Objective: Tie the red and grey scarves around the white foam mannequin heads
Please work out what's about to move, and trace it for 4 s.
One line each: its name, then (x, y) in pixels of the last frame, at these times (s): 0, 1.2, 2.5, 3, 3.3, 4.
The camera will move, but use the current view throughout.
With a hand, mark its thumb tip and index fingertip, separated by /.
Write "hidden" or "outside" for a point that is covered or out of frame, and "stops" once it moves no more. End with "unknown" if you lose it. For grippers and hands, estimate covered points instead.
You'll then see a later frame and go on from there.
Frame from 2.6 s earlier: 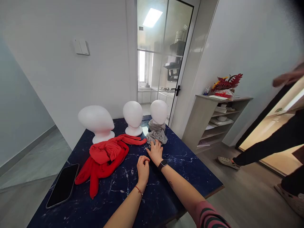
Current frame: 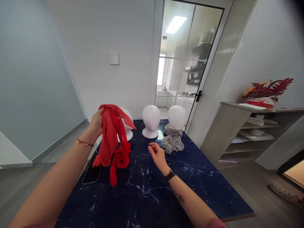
bright red scarf: (121, 157) (127, 155) (130, 157) (132, 154) stops
coral red scarf: (109, 133) (112, 171) (109, 161) stops
white foam mannequin head: (151, 120) (151, 121) (151, 145) stops
left hand: (104, 109)/(112, 111) (124, 149)/(126, 146) (128, 149)/(128, 144) (126, 155)/(126, 151) stops
right hand: (150, 147)/(149, 145) (146, 130)/(156, 127) (144, 160)/(156, 152) (146, 162)/(159, 156) stops

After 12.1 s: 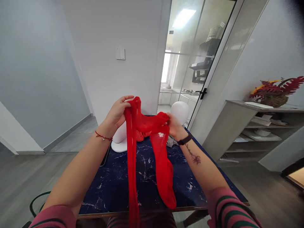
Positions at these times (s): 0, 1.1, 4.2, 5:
bright red scarf: (150, 125) (149, 129) (141, 128) (129, 117)
left hand: (134, 105)/(134, 97) (135, 157)/(136, 160) (128, 125)/(120, 125) (138, 104)/(132, 102)
right hand: (161, 113)/(163, 116) (192, 45)/(182, 53) (188, 148)/(180, 143) (129, 131)/(142, 117)

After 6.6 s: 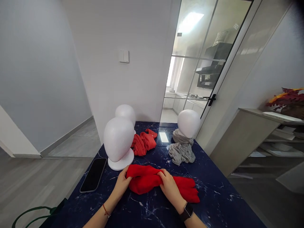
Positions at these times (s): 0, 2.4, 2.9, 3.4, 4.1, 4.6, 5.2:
bright red scarf: (152, 179) outside (178, 224) (172, 184) outside outside outside
white foam mannequin head: (119, 142) hidden (137, 175) (137, 175) (152, 166) (157, 162) (163, 167)
left hand: (132, 175)/(135, 167) outside (173, 221)/(172, 198) (178, 197)/(184, 171) outside/(96, 216) outside/(121, 212) outside/(176, 213)

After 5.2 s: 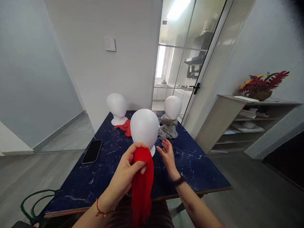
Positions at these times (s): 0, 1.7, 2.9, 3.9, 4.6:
bright red scarf: (143, 181) (126, 130) (151, 158) (128, 120) (133, 98)
left hand: (148, 159)/(147, 148) (127, 127)/(128, 128) (131, 154)/(140, 152) (129, 115)/(126, 116) (118, 92)/(118, 93)
right hand: (158, 146)/(164, 140) (150, 117)/(150, 119) (152, 146)/(152, 146) (152, 123)/(153, 119) (153, 107)/(152, 106)

